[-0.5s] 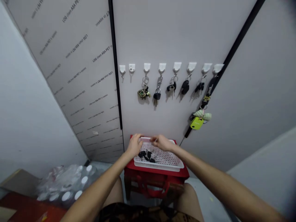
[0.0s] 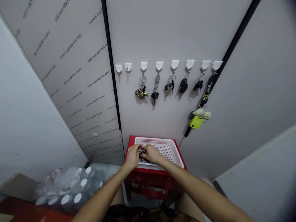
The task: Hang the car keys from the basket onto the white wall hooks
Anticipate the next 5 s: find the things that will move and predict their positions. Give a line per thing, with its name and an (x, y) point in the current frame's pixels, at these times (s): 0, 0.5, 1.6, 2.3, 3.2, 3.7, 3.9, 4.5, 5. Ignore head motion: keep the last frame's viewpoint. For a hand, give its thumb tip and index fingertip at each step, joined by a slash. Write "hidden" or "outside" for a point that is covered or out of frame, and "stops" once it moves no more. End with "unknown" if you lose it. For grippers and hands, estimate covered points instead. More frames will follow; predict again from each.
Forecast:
small black-headed key set: (142, 152) (141, 154) (133, 107) (125, 69) (127, 80) (128, 83) stops
left hand: (138, 151)/(142, 146) (137, 151)/(141, 144) (137, 107)/(140, 107) (128, 70)/(129, 75) (128, 80)/(130, 85) (143, 137)/(145, 138) (148, 155)/(149, 153) (146, 154)/(147, 154) (145, 154)/(147, 154)
right hand: (142, 155)/(142, 151) (144, 154)/(141, 152) (136, 102)/(134, 102) (128, 63)/(124, 63) (129, 73)/(126, 73) (150, 140)/(146, 140) (156, 158)/(152, 157) (157, 151)/(155, 152) (154, 155)/(150, 154)

